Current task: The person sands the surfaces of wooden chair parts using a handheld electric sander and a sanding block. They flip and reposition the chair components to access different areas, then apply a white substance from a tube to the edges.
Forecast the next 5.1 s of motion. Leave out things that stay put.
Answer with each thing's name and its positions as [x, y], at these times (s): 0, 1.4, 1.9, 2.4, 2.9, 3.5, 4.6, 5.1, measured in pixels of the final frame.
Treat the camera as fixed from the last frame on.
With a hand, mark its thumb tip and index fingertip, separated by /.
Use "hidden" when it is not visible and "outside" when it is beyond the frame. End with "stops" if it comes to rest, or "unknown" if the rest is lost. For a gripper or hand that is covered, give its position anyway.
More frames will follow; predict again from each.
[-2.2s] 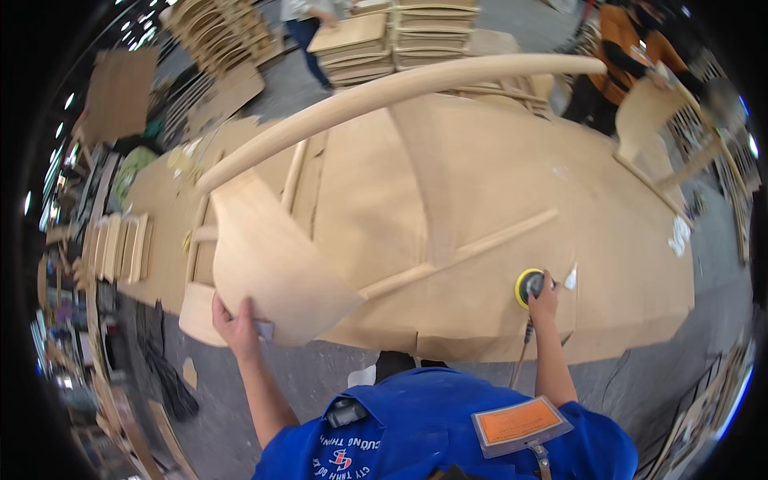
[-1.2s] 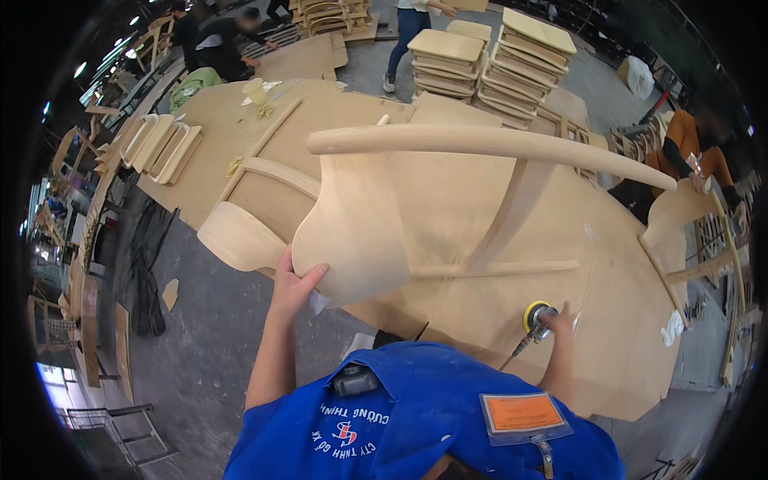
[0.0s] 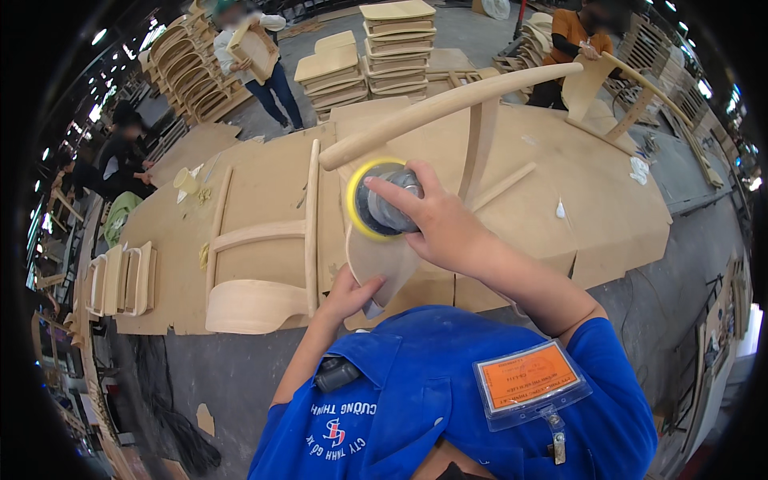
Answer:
wooden chair back frame: [478, 150] [480, 141] [482, 145] [482, 148] [482, 149] [483, 132] [487, 169] [472, 186]
orbital sander with yellow pad: [386, 198] [414, 196] [398, 194] [378, 219] [394, 231] [440, 198] outside [406, 68]
left hand: [383, 280]/[380, 256] [384, 286]/[382, 263] [386, 287]/[386, 264] [389, 290]/[388, 270] [389, 289]/[390, 267] [386, 280]/[382, 256] [391, 305]/[385, 300] [406, 313]/[403, 307]
right hand: [416, 229]/[375, 187] [439, 223]/[406, 175] [427, 226]/[393, 180] [409, 245]/[363, 204] [426, 260]/[382, 216] [456, 214]/[445, 158] unknown

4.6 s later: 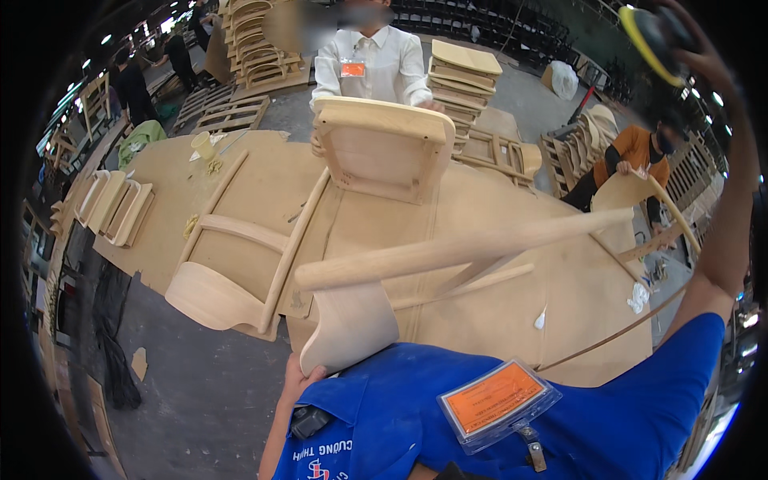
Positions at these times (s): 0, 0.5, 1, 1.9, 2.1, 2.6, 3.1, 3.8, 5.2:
wooden chair back frame: [474, 270] [449, 285] [443, 279] [449, 295] [447, 291] [443, 293] [435, 289] [443, 293] [440, 284]
orbital sander with yellow pad: [658, 42] [433, 129] [415, 129] [431, 137] [419, 132] [423, 129] [392, 123] [432, 131] [427, 121]
left hand: [325, 366]/[324, 356] [333, 381]/[337, 370] [336, 377]/[335, 366] [340, 380]/[336, 366] [339, 377]/[335, 365] [338, 372]/[335, 361] [338, 373]/[335, 364] [337, 371]/[335, 363] [335, 361]/[332, 359]
right hand: [665, 46]/outside [447, 130]/[425, 106] [428, 133]/[411, 106] [445, 141]/[433, 112] [432, 135]/[419, 107] [436, 133]/[426, 105] [402, 125]/[390, 99] [445, 135]/[435, 107] [435, 122]/[423, 93]

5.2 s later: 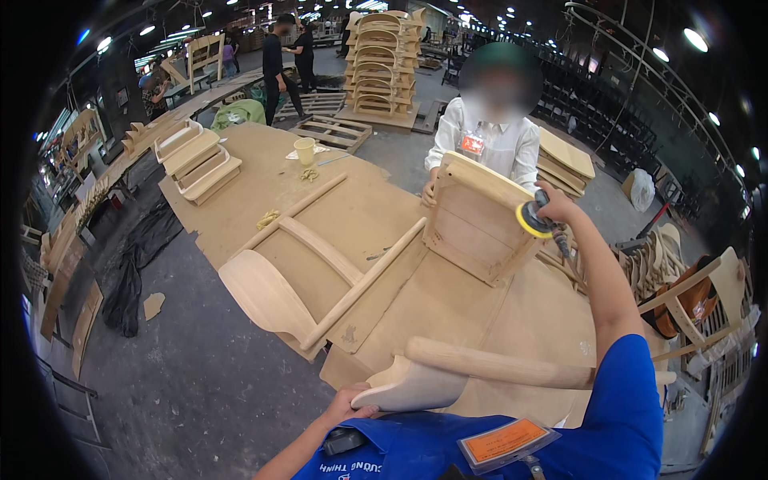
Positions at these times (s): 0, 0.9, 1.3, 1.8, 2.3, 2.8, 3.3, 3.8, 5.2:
wooden chair back frame: [504, 370] [533, 358] [534, 343] [509, 315] [496, 302] [500, 301] [556, 332] [575, 326] [593, 262]
orbital sander with yellow pad: [538, 216] [606, 233] [705, 335] [595, 447] [572, 441] stops
piece of gray sandpaper: hidden hidden hidden [344, 364] [331, 339] [330, 327] [337, 350] [313, 342] [563, 184]
left hand: [379, 407]/[375, 404] [374, 382]/[377, 373] [347, 340]/[340, 325] [341, 310]/[334, 302] [345, 296]/[340, 290] [342, 287]/[338, 278] [347, 313]/[343, 309] [326, 294]/[318, 281] [623, 176]/[611, 157]
right hand: [539, 217]/[535, 185] [618, 236]/[605, 186] [709, 352]/[730, 303] [596, 452]/[615, 437] [573, 442]/[592, 439] [583, 430]/[604, 433] [644, 335]/[664, 308] [642, 329]/[649, 323] [490, 415]/[513, 386]

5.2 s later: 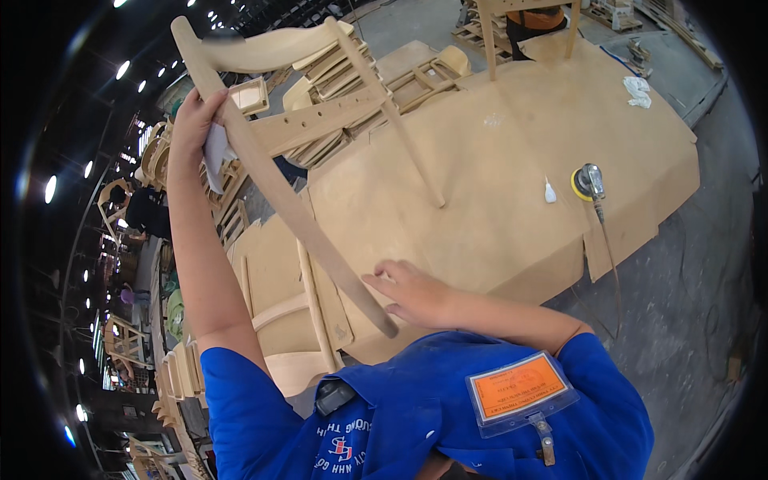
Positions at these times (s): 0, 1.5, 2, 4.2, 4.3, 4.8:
wooden chair back frame: [318, 120] [324, 143] [321, 170] [317, 235] [317, 234] [311, 234]
piece of gray sandpaper: [217, 154] [203, 228] [202, 271] [251, 342] [250, 342] [254, 332]
left hand: [223, 89]/[221, 85] [203, 180]/[191, 152] [202, 236]/[181, 201] [229, 304]/[221, 298] [231, 304]/[223, 298] [233, 296]/[224, 290]
right hand: [383, 304]/[363, 271] [247, 445]/[245, 458] [284, 454]/[280, 471] unknown

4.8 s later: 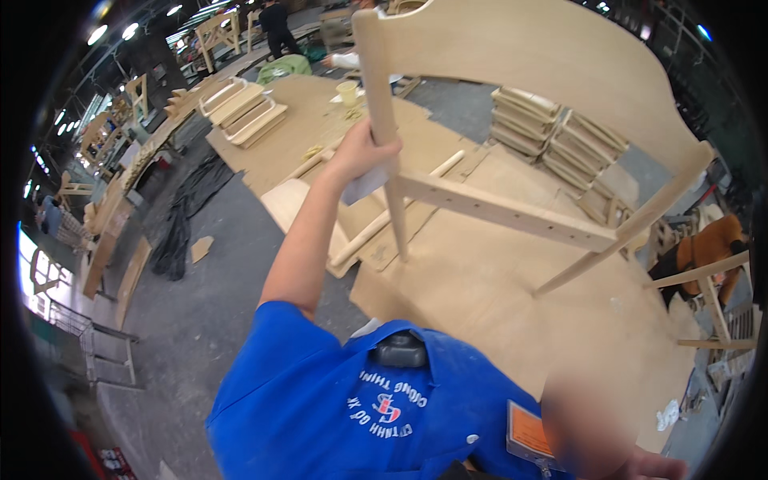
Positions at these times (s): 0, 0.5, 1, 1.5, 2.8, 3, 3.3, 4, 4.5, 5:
wooden chair back frame: [504, 211] [505, 211] [498, 204] [502, 212] [546, 274] [546, 272] [544, 265] [566, 276] [575, 280] [575, 279]
small white glue bottle: [580, 383] [580, 383] [580, 383] [580, 383] [580, 383] [580, 383] [572, 374] [746, 319] hidden hidden
piece of gray sandpaper: [365, 184] [355, 180] [345, 171] [349, 178] [604, 65] [603, 66] [577, 27] [579, 38] [586, 45] [587, 44]
left hand: [396, 145]/[394, 130] [386, 143]/[384, 132] [367, 133]/[366, 120] [373, 143]/[372, 129] [681, 54]/[633, 33] [673, 48]/[627, 31] [665, 42]/[627, 30] [666, 49]/[640, 39] [675, 55]/[650, 46] [677, 55]/[651, 47]

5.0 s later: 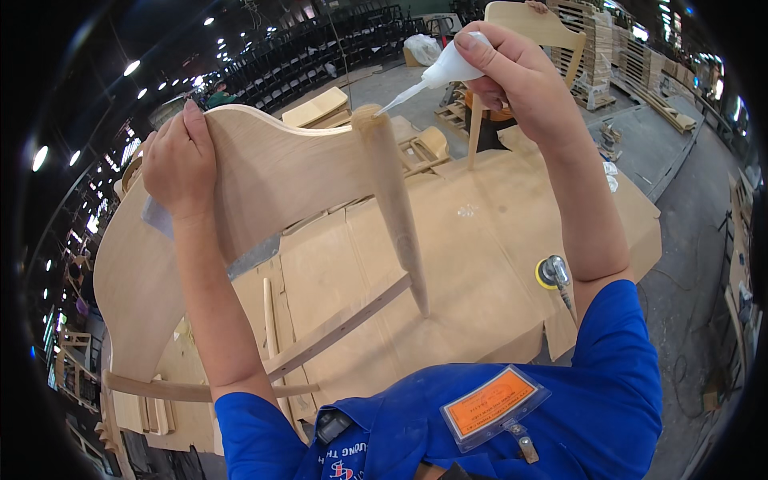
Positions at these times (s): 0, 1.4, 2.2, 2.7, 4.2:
wooden chair back frame: [342, 324] [343, 326] [334, 325] [320, 331] [326, 331]
small white glue bottle: [454, 64] [454, 77] [493, 275] [497, 304] hidden
piece of gray sandpaper: [157, 216] [156, 216] [219, 187] [231, 187] [357, 129]
left hand: [192, 103]/[192, 119] [193, 103]/[190, 112] [205, 100]/[199, 124] [207, 97]/[213, 121] [256, 83]/[231, 118]
right hand: [462, 35]/[451, 58] [460, 47]/[451, 69] [490, 276]/[492, 276] [373, 280]/[362, 262] [339, 141]/[351, 83]

